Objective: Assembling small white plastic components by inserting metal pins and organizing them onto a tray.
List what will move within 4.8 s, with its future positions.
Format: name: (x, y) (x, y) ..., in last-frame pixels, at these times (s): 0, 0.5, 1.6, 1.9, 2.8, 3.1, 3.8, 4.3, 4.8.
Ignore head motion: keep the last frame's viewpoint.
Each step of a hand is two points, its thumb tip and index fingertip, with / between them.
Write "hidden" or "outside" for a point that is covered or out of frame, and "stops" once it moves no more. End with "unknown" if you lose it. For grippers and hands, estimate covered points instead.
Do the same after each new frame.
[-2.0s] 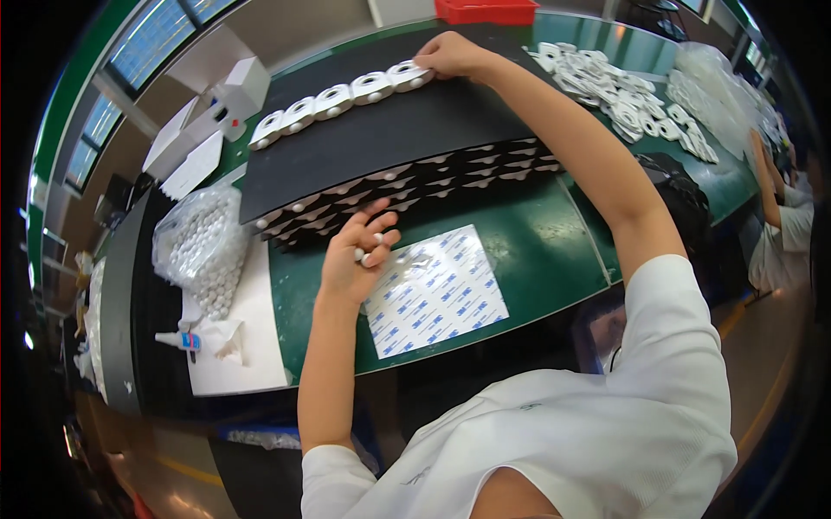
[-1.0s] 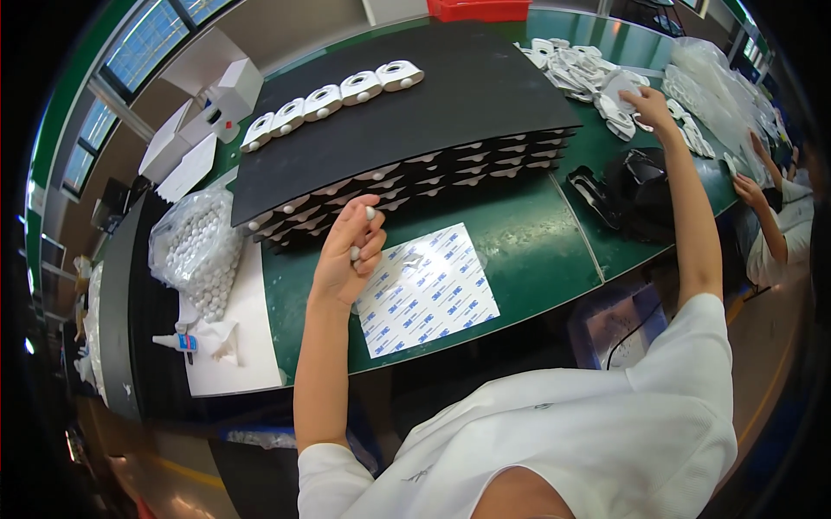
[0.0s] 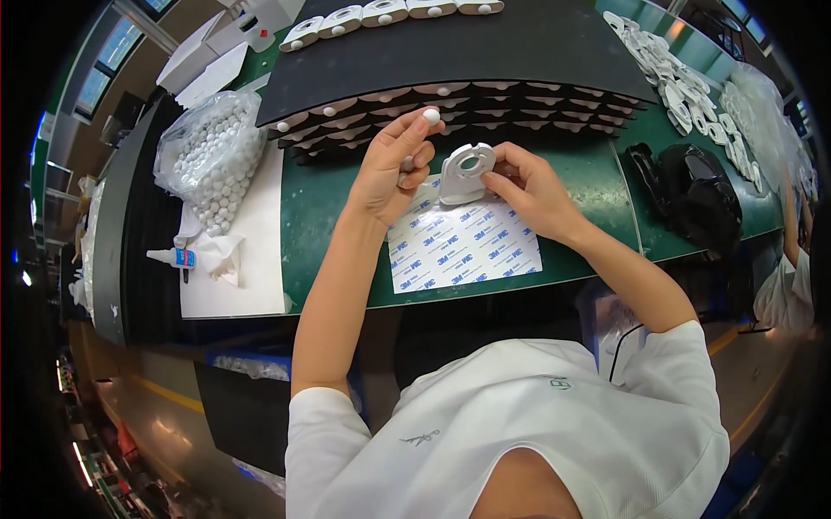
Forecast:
white plastic bracket with round hole: (466, 174) (471, 173) (517, 179) (524, 168) (516, 143) (509, 93) (521, 3) stops
small white plastic ball: (431, 115) (434, 116) (463, 135) (468, 138) (476, 171) (499, 107) (532, 13) stops
left hand: (424, 120)/(436, 113) (426, 121)/(437, 108) (456, 144)/(467, 129) (463, 147)/(469, 139) (491, 190)/(468, 165) (478, 174)/(458, 139) (393, 111)/(421, 123) (375, 122)/(403, 138) (327, 146)/(348, 150)
right hand: (487, 177)/(482, 168) (491, 175)/(485, 164) (530, 187)/(543, 182) (529, 167)/(537, 158) (517, 160)/(507, 138) (525, 116)/(512, 82) outside/(523, 0) (612, 39)/(619, 22) (623, 101)/(599, 63)

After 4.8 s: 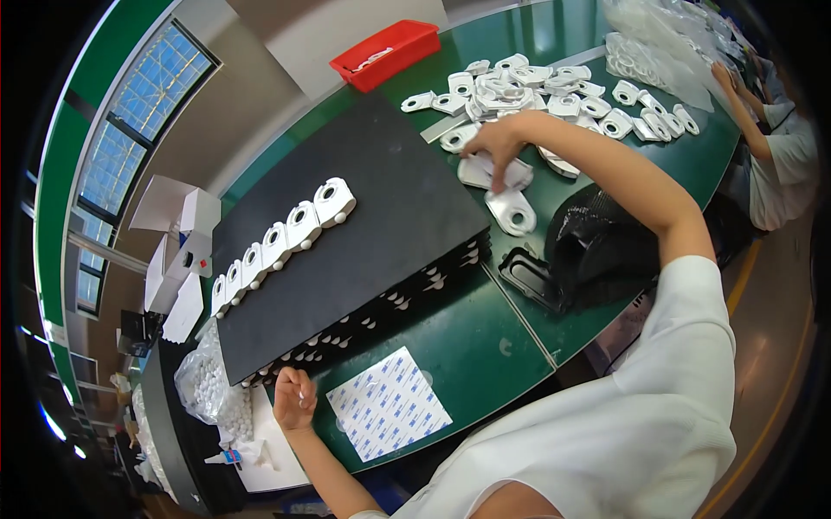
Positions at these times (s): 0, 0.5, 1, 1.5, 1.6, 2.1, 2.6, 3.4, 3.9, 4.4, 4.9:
pile of white plastic brackets: (526, 110) (524, 114) (527, 133) (537, 145) (530, 149) (539, 147) (529, 139) (535, 140) (535, 140) (528, 147) (536, 145)
left hand: (276, 394)/(293, 382) (277, 412)/(294, 398) (278, 412)/(294, 398) (280, 412)/(294, 396) (277, 412)/(292, 395) (276, 407)/(289, 391) (277, 405)/(287, 388) (280, 404)/(294, 389) (280, 410)/(297, 396) (283, 415)/(301, 399) (281, 407)/(296, 393)
right hand: (495, 188)/(461, 154) (424, 121)/(418, 103) (450, 76)/(448, 72) (486, 93)/(490, 87) (484, 100)/(486, 97) (630, 91)/(651, 86) (561, 80)/(559, 75) (612, 68)/(615, 67) (473, 76)/(476, 52) (468, 88)/(472, 80) (516, 56)/(523, 49)

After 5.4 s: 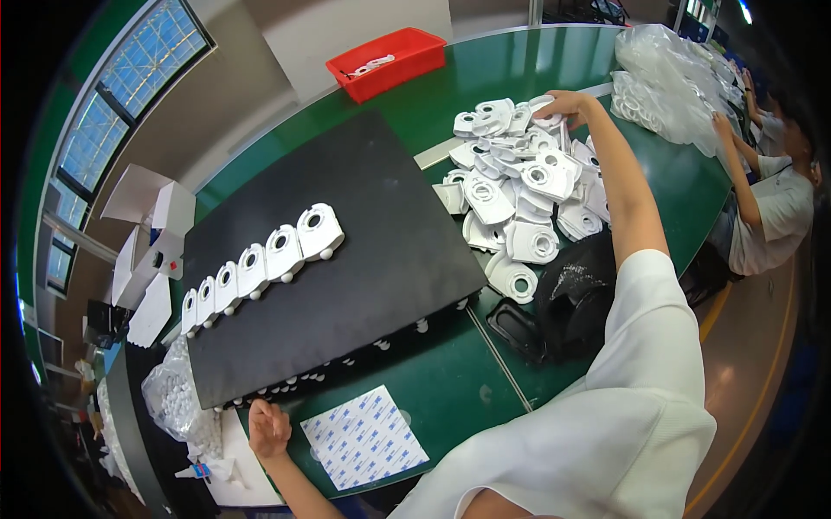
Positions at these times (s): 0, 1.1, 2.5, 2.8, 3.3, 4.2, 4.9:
white plastic bracket with round hole: hidden (457, 401) (446, 380) (365, 430) (339, 420) (348, 420) (340, 445)
small white plastic ball: hidden (302, 419) (294, 426) (284, 425) (285, 423) (297, 423) (301, 420)
pile of white plastic brackets: (526, 175) (534, 212) stops
left hand: (253, 428)/(267, 412) (304, 410)/(300, 390) (301, 401)/(304, 380) (292, 391)/(302, 377) (297, 392)/(302, 376) (304, 396)/(314, 383) (317, 405)/(316, 379)
right hand: (540, 116)/(548, 107) (483, 379)/(481, 373) (472, 352)/(475, 331) (409, 394)/(404, 381) (368, 396)/(366, 387) (375, 391)/(362, 381) (376, 415)/(367, 423)

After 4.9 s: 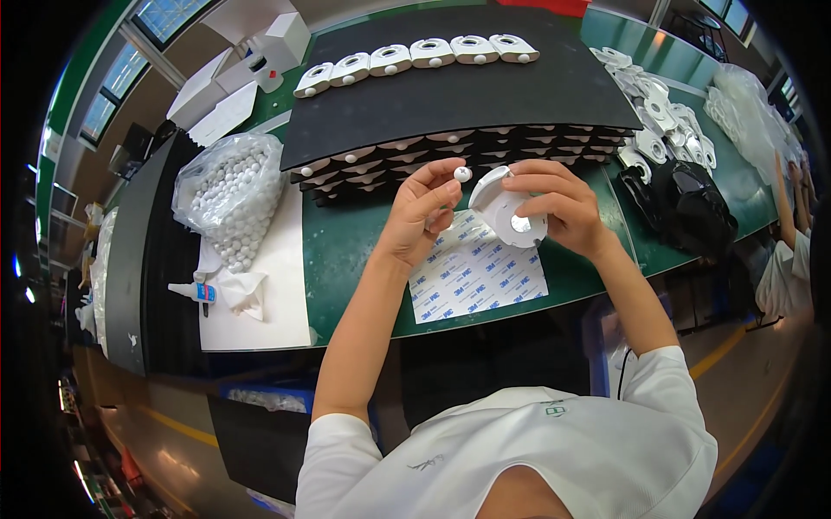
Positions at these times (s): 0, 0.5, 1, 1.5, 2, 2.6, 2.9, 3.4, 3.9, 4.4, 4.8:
white plastic bracket with round hole: (508, 209) (522, 168) (520, 171) (526, 83) (554, 51) stops
white plastic bracket with round hole: hidden hidden hidden hidden hidden (633, 150) (633, 134) (704, 135) (492, 201) (475, 209) (480, 212)
small white plastic ball: (462, 174) (480, 180) (481, 187) (531, 108) (561, 61) stops
small white plastic ball: hidden hidden hidden hidden (445, 216) (456, 194) (449, 183) (455, 174) (437, 160) (432, 158) (438, 160)
left hand: (459, 186)/(462, 165) (473, 186)/(475, 176) (477, 194)/(473, 181) (465, 191)/(463, 169) (441, 211)/(456, 171) (454, 193)/(459, 184) (442, 176)/(457, 178) (444, 179)/(452, 162) (432, 165)/(438, 153) (426, 162)/(433, 154) (431, 166)/(439, 149)
right hand: (522, 215)/(525, 210) (520, 178)/(516, 163) (519, 179)/(514, 164) (549, 94)/(542, 69) (557, 41)/(555, 41) (632, 156)/(646, 152) (634, 149)/(645, 143) (724, 143)/(710, 127) (517, 206)/(510, 178) (492, 216)/(488, 204) (498, 214)/(493, 205)

